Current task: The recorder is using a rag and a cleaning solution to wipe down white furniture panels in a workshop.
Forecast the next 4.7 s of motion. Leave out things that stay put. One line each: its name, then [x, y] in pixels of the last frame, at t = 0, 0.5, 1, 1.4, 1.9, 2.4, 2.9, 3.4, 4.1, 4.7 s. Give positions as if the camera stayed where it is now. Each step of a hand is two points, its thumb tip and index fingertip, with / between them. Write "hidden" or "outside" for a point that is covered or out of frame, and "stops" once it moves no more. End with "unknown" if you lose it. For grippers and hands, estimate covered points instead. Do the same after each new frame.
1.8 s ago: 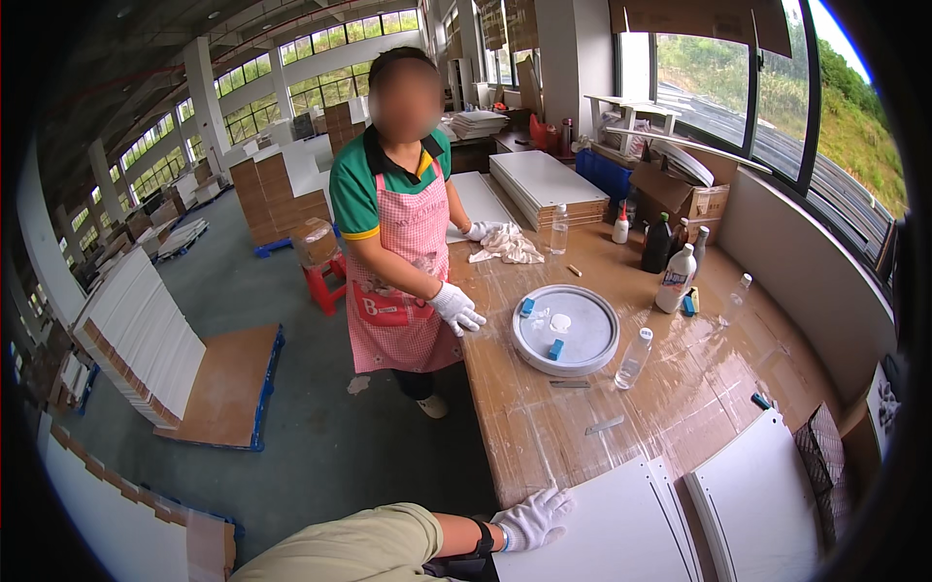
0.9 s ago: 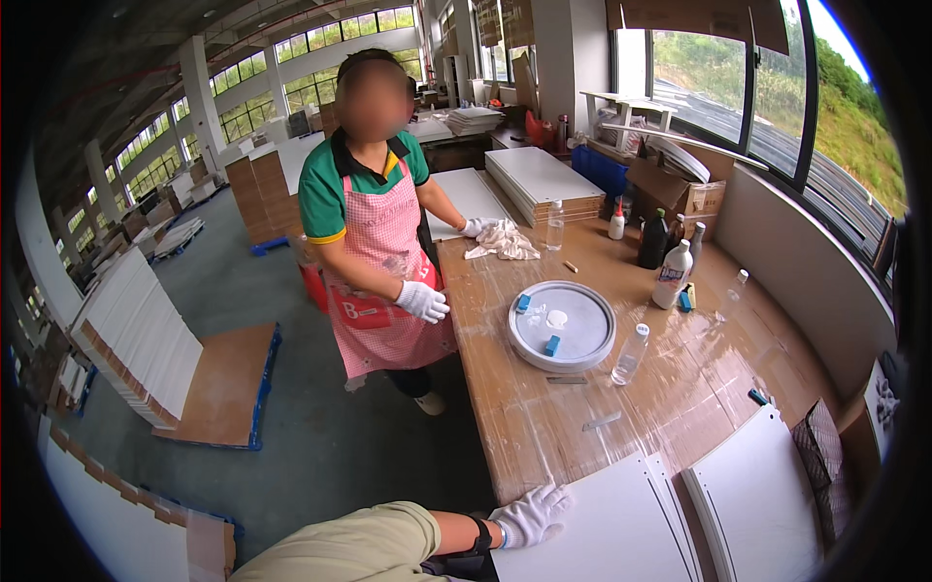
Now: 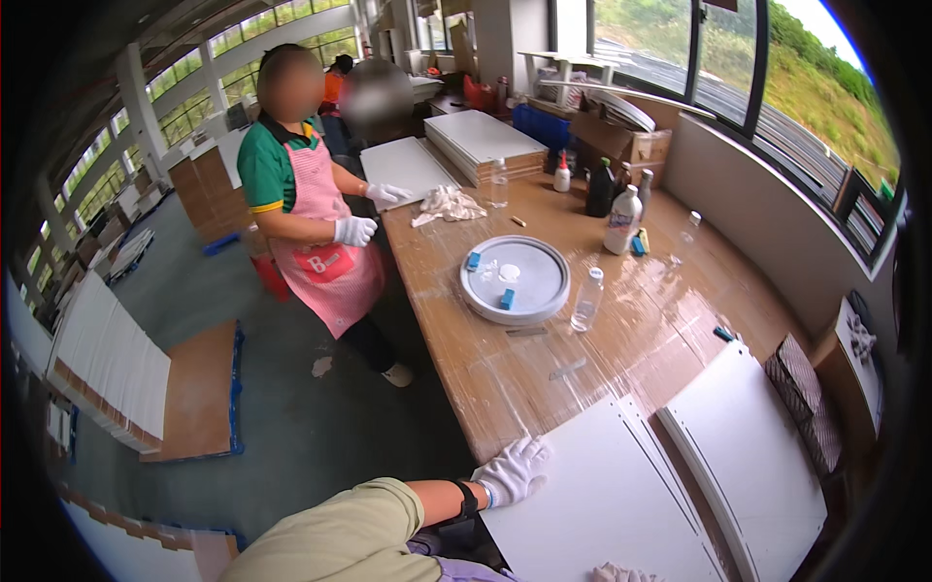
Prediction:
off-white rag: [623, 575] [673, 578] [539, 545] [532, 541] outside hidden outside outside stops
left hand: [542, 478]/[546, 447] [532, 467]/[538, 439] [461, 456]/[471, 453] [488, 441]/[491, 429] [536, 447]/[539, 411] [494, 420]/[485, 389] [532, 423]/[526, 390] [589, 435]/[589, 403] [637, 460]/[627, 453] [633, 458]/[624, 451]
right hand: outside/[625, 573] outside/[676, 578] [498, 541]/[536, 517] [500, 545]/[522, 518] outside unknown

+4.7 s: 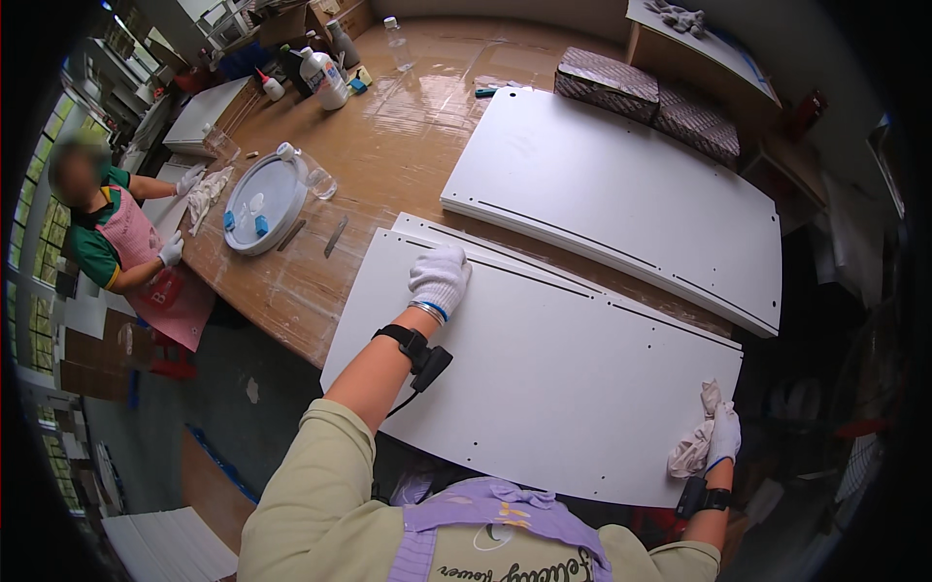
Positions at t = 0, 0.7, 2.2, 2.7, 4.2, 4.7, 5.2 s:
white furniture panel: [521, 375] [521, 375] [577, 372] [593, 402] [489, 440] [396, 398] [388, 421]
off-white rag: [695, 441] [694, 441] [748, 454] [743, 454] [832, 496] [500, 423] [243, 290]
left hand: [470, 269]/[457, 268] [526, 335]/[526, 292] [294, 256]/[271, 240] [265, 252]/[277, 239] [248, 272]/[276, 244] [282, 257]/[317, 252] [289, 248]/[332, 248]
right hand: [721, 405]/[712, 410] [721, 405]/[713, 408] [802, 429]/[799, 417] [792, 450]/[792, 432] [835, 470]/[854, 443] [494, 408]/[487, 369] [253, 295]/[240, 253]

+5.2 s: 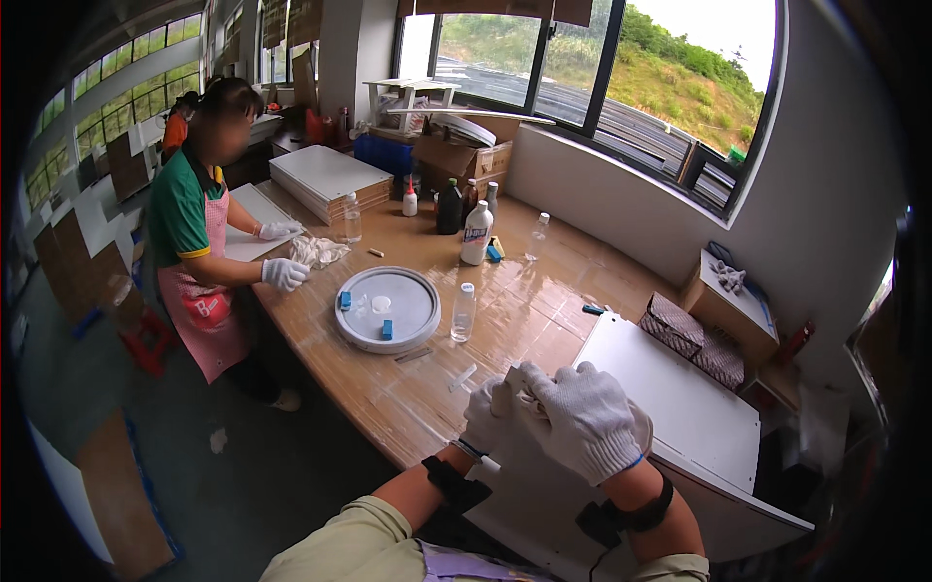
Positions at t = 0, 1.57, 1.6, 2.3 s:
white furniture panel: [612, 502] [564, 462] [560, 460] [528, 420]
left hand: [501, 379]/[519, 392] [591, 435]/[597, 366] [583, 425]/[583, 353] [612, 479]/[637, 430]
right hand: [535, 409]/[537, 375] [645, 464]/[661, 434] [648, 461]/[663, 432] [646, 488]/[652, 470]

